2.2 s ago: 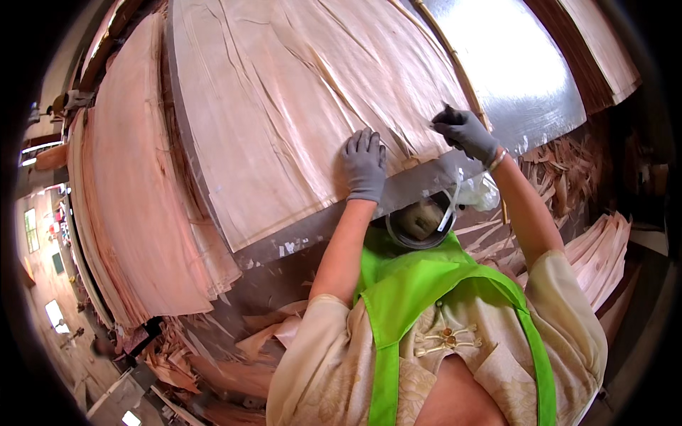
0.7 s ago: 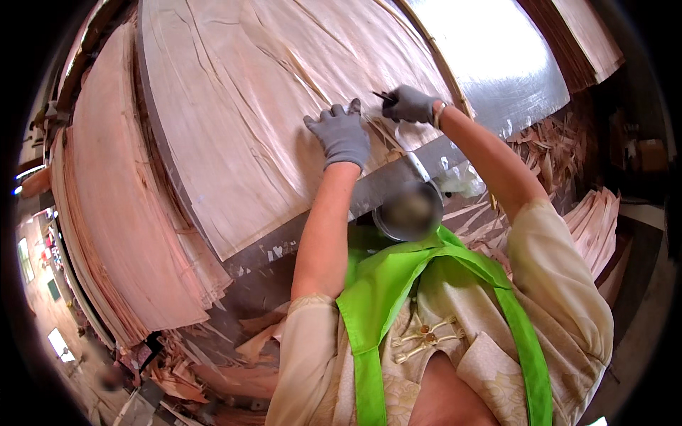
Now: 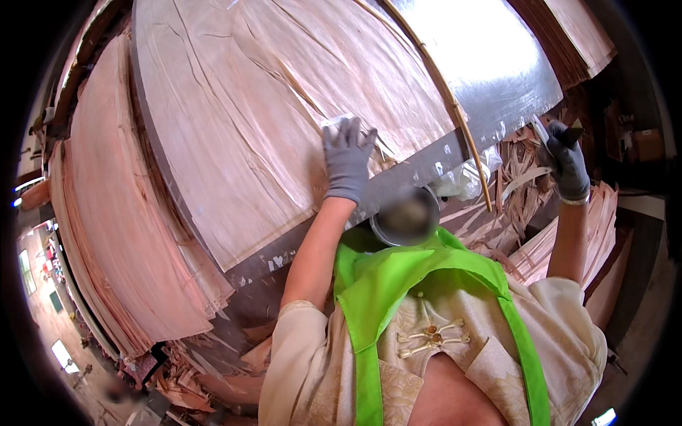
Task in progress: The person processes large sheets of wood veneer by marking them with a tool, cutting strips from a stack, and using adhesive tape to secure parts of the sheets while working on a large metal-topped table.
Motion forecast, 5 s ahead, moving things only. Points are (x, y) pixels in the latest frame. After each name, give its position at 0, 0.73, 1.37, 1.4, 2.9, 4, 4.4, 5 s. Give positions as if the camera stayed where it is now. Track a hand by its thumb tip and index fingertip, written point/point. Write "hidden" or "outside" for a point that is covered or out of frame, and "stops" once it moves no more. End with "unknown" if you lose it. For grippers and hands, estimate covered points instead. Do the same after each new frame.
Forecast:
small black knife: (568, 136) (469, 147) (441, 147) (442, 146) (399, 130) (393, 144) (392, 145) (419, 136)
strip of white adhesive tape: (539, 132) (451, 175) (461, 147) (462, 147) (459, 151) (458, 153) (457, 153) (461, 148)
left hand: (361, 147)/(372, 129) (373, 160)/(369, 147) (378, 148)/(378, 142) (378, 148)/(378, 142) (369, 156)/(372, 145) (366, 163)/(365, 142) (371, 171)/(376, 159) (371, 163)/(375, 146)
right hand: (551, 140)/(547, 138) (452, 159)/(452, 160) (424, 154)/(425, 158) (425, 153)/(426, 157) (393, 143)/(399, 135) (388, 157)/(400, 147) (387, 154)/(399, 146) (409, 143)/(411, 144)

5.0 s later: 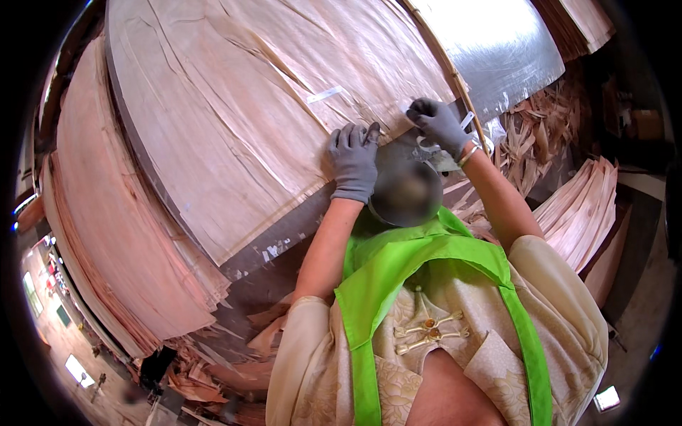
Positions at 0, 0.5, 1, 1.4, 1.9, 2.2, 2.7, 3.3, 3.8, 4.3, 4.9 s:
small black knife: (419, 109) (385, 108) (396, 92) (379, 105) (376, 103) (378, 102) (378, 100) (387, 97) (449, 94) (396, 62) (335, 23)
strip of white adhesive tape: (465, 121) (427, 137) (432, 137) (425, 134) (425, 134) (427, 136) (425, 136) (426, 135) (432, 106) (372, 85) (336, 49)
left hand: (367, 139)/(372, 120) (371, 136)/(361, 131) (379, 138)/(367, 129) (368, 143)/(361, 130) (375, 141)/(367, 126) (371, 143)/(371, 126) (373, 140)/(370, 126) (375, 136)/(377, 119) (352, 118)/(351, 94) (300, 64)/(285, 48) (281, 69)/(275, 66)
right hand: (408, 116)/(410, 117) (380, 125)/(382, 126) (390, 112)/(391, 111) (376, 126)/(378, 125) (375, 121)/(384, 117) (376, 119)/(385, 116) (379, 119)/(383, 114) (386, 111)/(393, 106) (437, 106)/(440, 109) (377, 82)/(381, 85) (321, 41)/(326, 44)

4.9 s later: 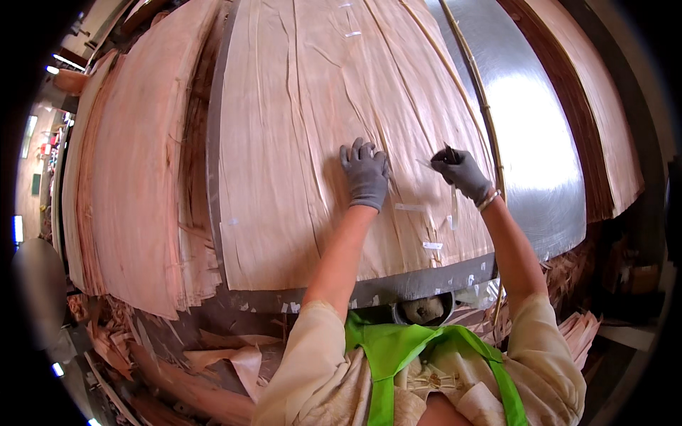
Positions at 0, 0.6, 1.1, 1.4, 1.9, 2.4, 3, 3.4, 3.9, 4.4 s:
small black knife: (450, 154) (382, 111) (426, 134) (445, 135) (422, 139) (406, 120) (405, 148) (470, 205) (542, 256) (462, 252)
strip of white adhesive tape: (439, 176) (408, 148) (423, 167) (428, 147) (419, 169) (417, 159) (415, 170) (437, 182) (520, 249) (435, 262)
left hand: (386, 163)/(383, 157) (388, 153)/(375, 121) (383, 152)/(371, 126) (384, 160)/(383, 147) (389, 157)/(395, 146) (395, 152)/(388, 138) (388, 150)/(391, 134) (391, 156)/(395, 133) (391, 155)/(393, 131) (389, 261)/(369, 233)
right hand: (432, 163)/(433, 166) (379, 123)/(382, 126) (417, 143)/(418, 149) (433, 141)/(433, 149) (410, 150)/(413, 156) (397, 134)/(402, 136) (407, 153)/(409, 151) (466, 182)/(462, 185) (547, 240)/(545, 247) (440, 262)/(440, 261)

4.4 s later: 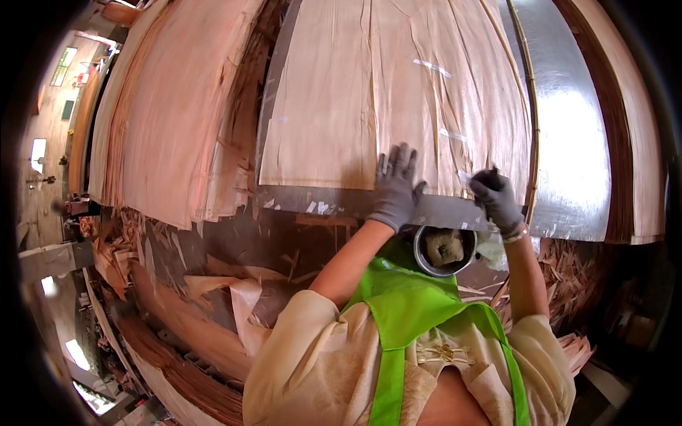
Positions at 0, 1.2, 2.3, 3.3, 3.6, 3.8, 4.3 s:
small black knife: (493, 176) (384, 136) (398, 113) (388, 100) (400, 76) (390, 29) (380, 5)
strip of white adhesive tape: (467, 181) (373, 155) (394, 135) (380, 117) (391, 96) (380, 39) (373, 16)
left hand: (422, 182)/(409, 149) (368, 173)/(343, 141) (361, 160)/(365, 140) (361, 106)/(375, 96) (358, 96)/(367, 81) (338, 59)/(340, 47) (367, 25)/(354, 12)
right hand: (472, 180)/(471, 182) (370, 148)/(374, 151) (386, 120)/(390, 124) (380, 104)/(383, 113) (389, 80)/(389, 85) (380, 36)/(382, 35) (372, 14)/(375, 16)

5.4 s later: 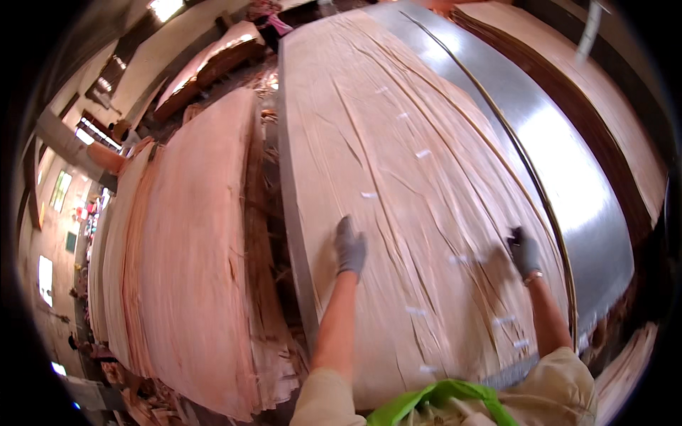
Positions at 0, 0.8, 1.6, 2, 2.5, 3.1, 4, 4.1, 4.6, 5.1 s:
large wrinkled wood veneer sheet: (405, 202) (405, 202) (444, 271) (451, 290) (410, 263) (412, 252) (429, 263) (422, 290) (432, 304) (417, 300)
small black knife: (516, 235) hidden (548, 358) (551, 341) (538, 348) (545, 328) (556, 325) (552, 338) hidden hidden
long bamboo stick: (517, 144) (569, 257) (580, 358) stops
left hand: (361, 233)/(346, 216) (356, 401)/(364, 403) (360, 386)/(375, 393) (341, 388)/(351, 384) (349, 393)/(349, 386) (358, 388)/(360, 383) (341, 387)/(346, 381) (334, 394)/(340, 389) (326, 400)/(330, 399) (350, 399)/(353, 400)
right hand: (508, 239)/(513, 232) (575, 337)/(580, 333) (543, 361)/(538, 362) (540, 332)/(533, 342) (527, 344)/(526, 346) (529, 328)/(529, 333) (535, 325)/(531, 329) (543, 329)/(540, 333) (562, 313)/(561, 320) (559, 305)/(559, 310)

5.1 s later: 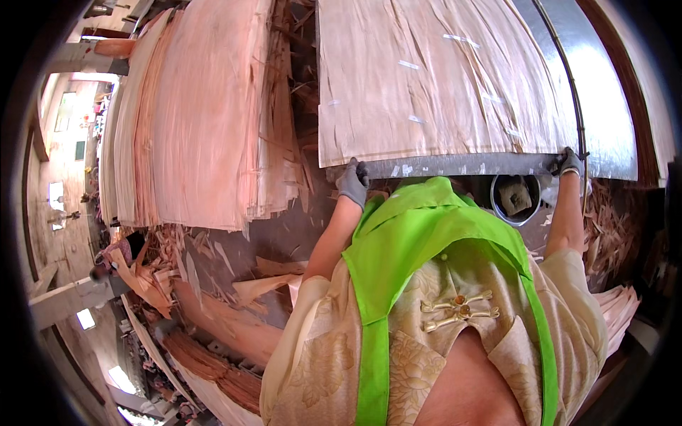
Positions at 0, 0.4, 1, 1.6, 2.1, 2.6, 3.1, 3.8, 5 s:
large wrinkled wood veneer sheet: (426, 59) (437, 51) (435, 52) (415, 45) (410, 24) (418, 20) (415, 21) (410, 25) (430, 63)
small black knife: hidden hidden (575, 148) (568, 153) (562, 144) (561, 142) (563, 139) (558, 128) hidden
left hand: (349, 161)/(352, 162) (338, 163)/(344, 168) (325, 154)/(326, 160) (326, 157)/(330, 159) (327, 149)/(322, 153) (343, 142)/(340, 143) (342, 146)/(343, 147) (343, 139)/(347, 143) (298, 195)/(301, 199)
right hand: (563, 144)/(563, 148) (569, 148)/(568, 148) (564, 146)/(561, 151) (562, 150)/(562, 154) (559, 148)/(558, 149) (548, 145)/(554, 141) (553, 140)/(557, 138) (554, 133)/(560, 133) (588, 194)/(588, 191)

